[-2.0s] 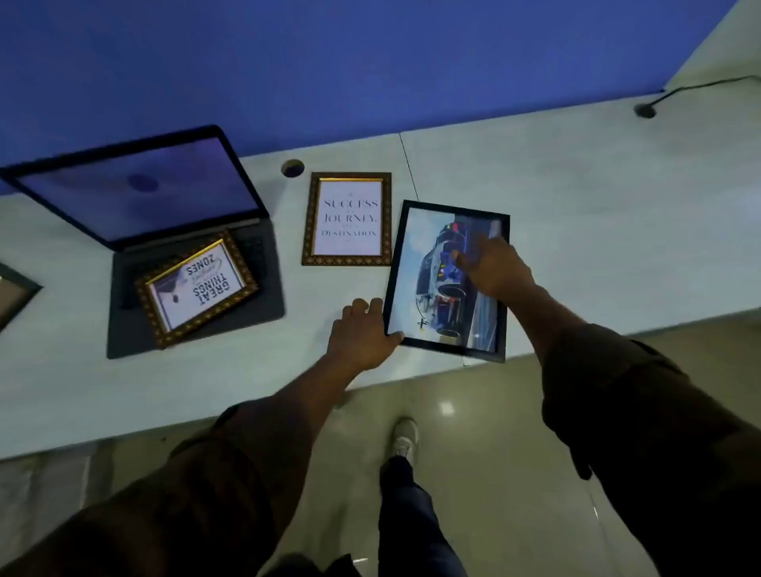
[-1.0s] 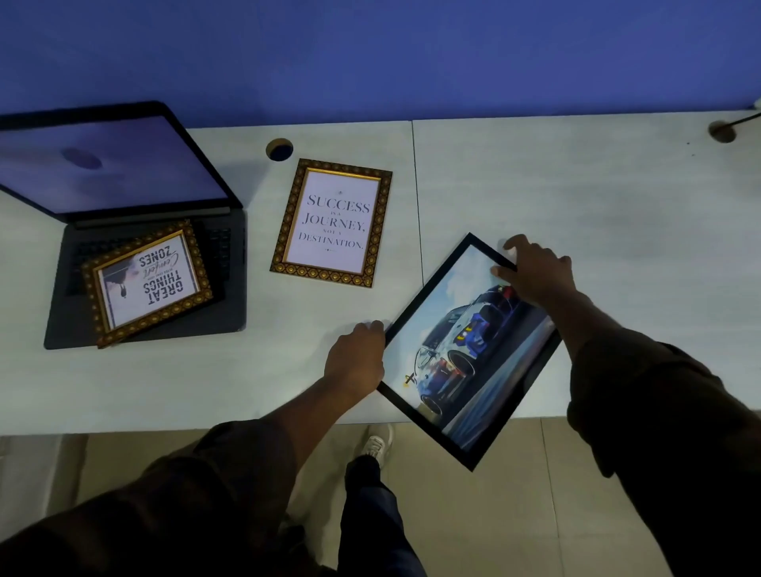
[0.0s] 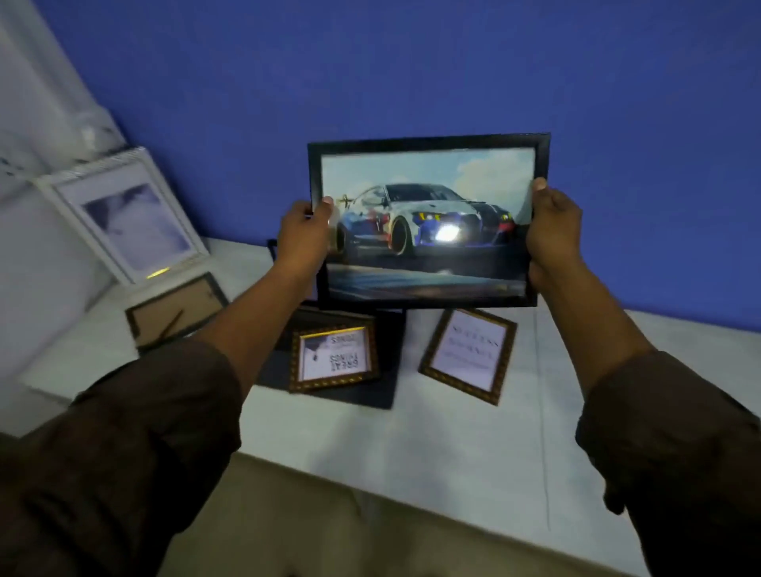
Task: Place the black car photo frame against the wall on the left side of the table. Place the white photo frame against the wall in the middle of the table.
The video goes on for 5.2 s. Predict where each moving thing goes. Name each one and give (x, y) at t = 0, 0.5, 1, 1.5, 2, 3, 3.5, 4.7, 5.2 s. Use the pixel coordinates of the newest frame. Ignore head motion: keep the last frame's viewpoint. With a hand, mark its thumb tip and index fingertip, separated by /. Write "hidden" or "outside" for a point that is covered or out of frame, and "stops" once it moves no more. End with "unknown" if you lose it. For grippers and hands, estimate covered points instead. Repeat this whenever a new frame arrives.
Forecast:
black car photo frame: (428, 221) (208, 127) (192, 157) (248, 206) (259, 226) (253, 217) stops
white patterned photo frame: (128, 219) (128, 219) (128, 219) (128, 219) (128, 219) (128, 219) (143, 226) (175, 60) (340, 55)
left hand: (326, 200)/(326, 221) (92, 143)/(93, 126) (103, 163)/(107, 149) (188, 212)/(186, 199) (205, 232)/(207, 218) (206, 222)/(197, 213) (107, 241)/(100, 249) (119, 147)/(140, 155) (222, 83)/(250, 110)
right hand: (536, 181)/(523, 207) (294, 91)/(289, 118) (254, 130)/(261, 148) (275, 199)/(294, 202) (279, 217)/(297, 219) (259, 209)/(287, 201) (145, 190)/(164, 176) (196, 107)/(206, 83) (363, 139)/(374, 141)

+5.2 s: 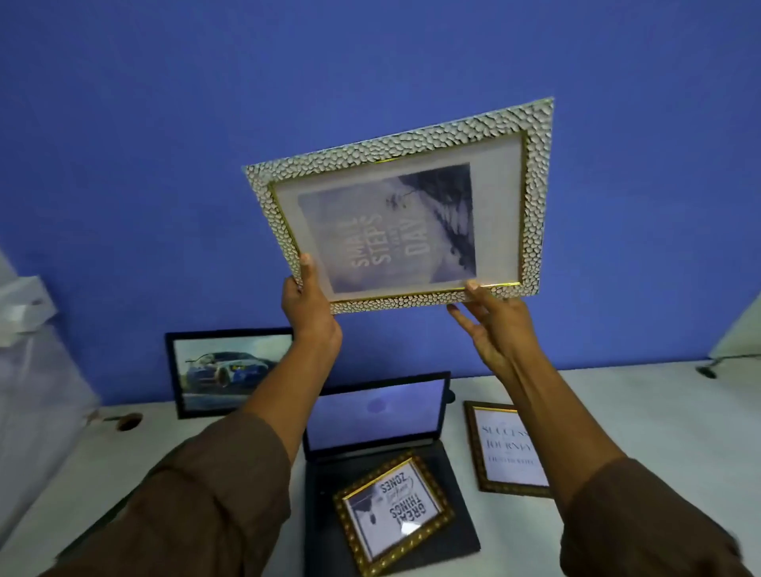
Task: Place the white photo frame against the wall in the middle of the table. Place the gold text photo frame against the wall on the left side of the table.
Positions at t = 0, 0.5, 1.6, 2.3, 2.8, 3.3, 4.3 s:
white patterned photo frame: (404, 217) (468, 267) (488, 325) (480, 335) stops
gold "Success is a Journey" frame: (509, 447) (509, 447) (509, 447) (509, 447) (509, 447) (511, 451) (398, 510)
left hand: (306, 252)/(319, 270) (403, 230)/(391, 250) (474, 332)/(452, 337) (468, 350)/(448, 347) (475, 354)/(448, 357) (494, 432)/(471, 439) (351, 524)/(349, 520)
right hand: (465, 288)/(473, 288) (546, 286)/(595, 275) (528, 314)/(525, 315) (519, 326)/(519, 322) (524, 330)/(529, 328) (531, 438)/(542, 438) (429, 473)/(436, 480)

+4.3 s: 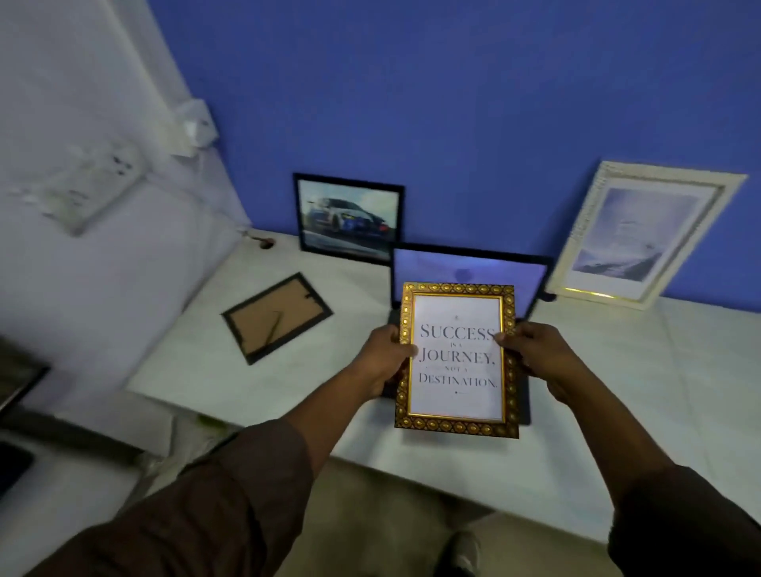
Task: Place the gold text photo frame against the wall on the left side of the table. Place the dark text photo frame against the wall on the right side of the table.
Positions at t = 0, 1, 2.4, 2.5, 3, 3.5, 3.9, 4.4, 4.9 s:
gold "Success is a Journey" frame: (458, 358) (225, 248) (233, 257) stops
dark "Stay Focused" frame: (276, 316) (276, 316) (276, 316) (286, 319) (291, 320) (284, 301) (330, 243) (492, 299) (625, 326)
left hand: (414, 353)/(412, 349) (175, 258)/(180, 268) (211, 288)/(199, 296) (221, 302)/(209, 310) (252, 329)/(250, 338) (245, 315)/(241, 323) (301, 267)/(292, 257) (455, 310)/(457, 299) (583, 295)/(585, 293)
right hand: (498, 338)/(502, 347) (237, 219)/(242, 223) (265, 257)/(272, 244) (283, 271)/(289, 260) (310, 298)/(325, 289) (292, 268)/(299, 274) (341, 222)/(354, 215) (542, 225)/(534, 256) (711, 332)/(671, 340)

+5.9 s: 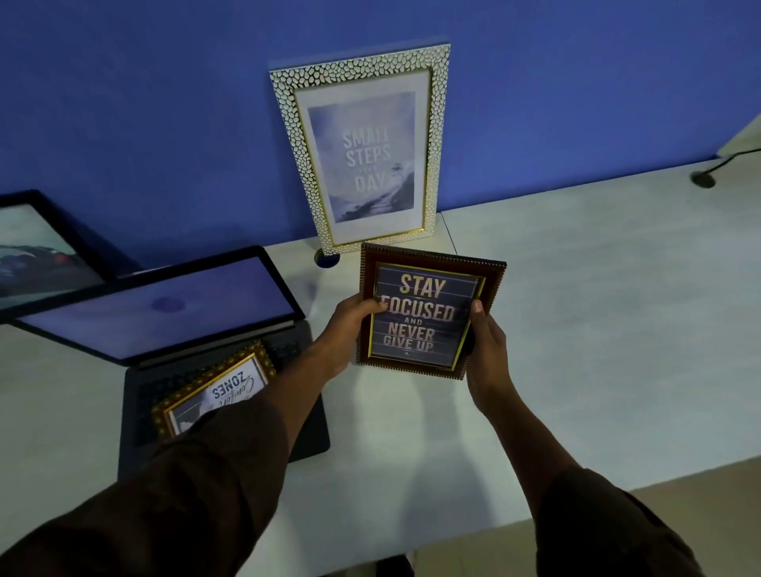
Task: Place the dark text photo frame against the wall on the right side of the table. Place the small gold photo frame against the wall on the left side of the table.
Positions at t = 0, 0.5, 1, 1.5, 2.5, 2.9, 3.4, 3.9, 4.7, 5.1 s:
small gold "Great Things" frame: (219, 395) (219, 395) (219, 395) (230, 411) (115, 458) outside outside outside outside outside
left hand: (383, 309)/(390, 302) (386, 330)/(394, 312) (346, 358)/(338, 324) (210, 426)/(200, 411) outside outside outside outside outside outside
right hand: (473, 307)/(453, 302) (455, 332)/(456, 315) (442, 377)/(464, 378) (293, 413)/(325, 421) (77, 403)/(85, 409) outside outside outside outside outside

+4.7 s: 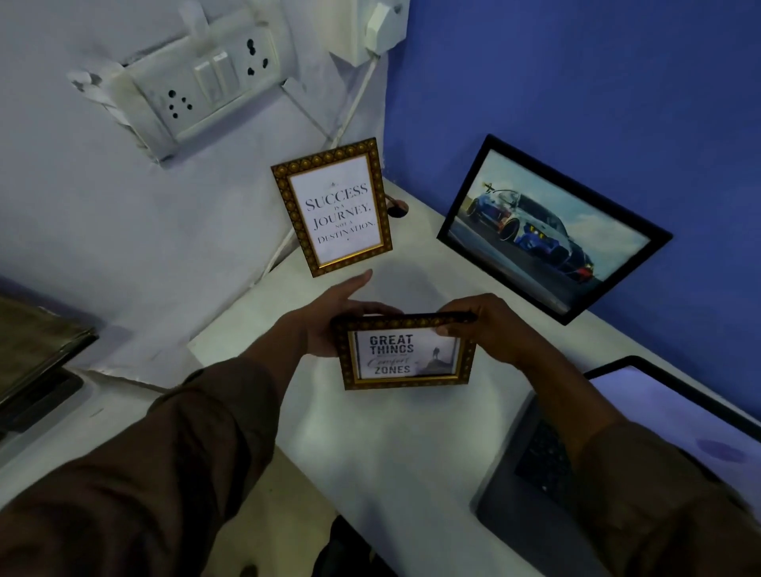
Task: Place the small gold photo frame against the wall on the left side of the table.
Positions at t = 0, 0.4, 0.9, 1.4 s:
small gold "Great Things" frame: (405, 351) (400, 332) stops
left hand: (375, 275)/(397, 313) (388, 279)/(389, 316) (372, 272)/(387, 302) (366, 275)/(376, 304)
right hand: (443, 330)/(437, 324) (437, 318)/(428, 309) (433, 314)/(426, 306) (434, 322)/(431, 296)

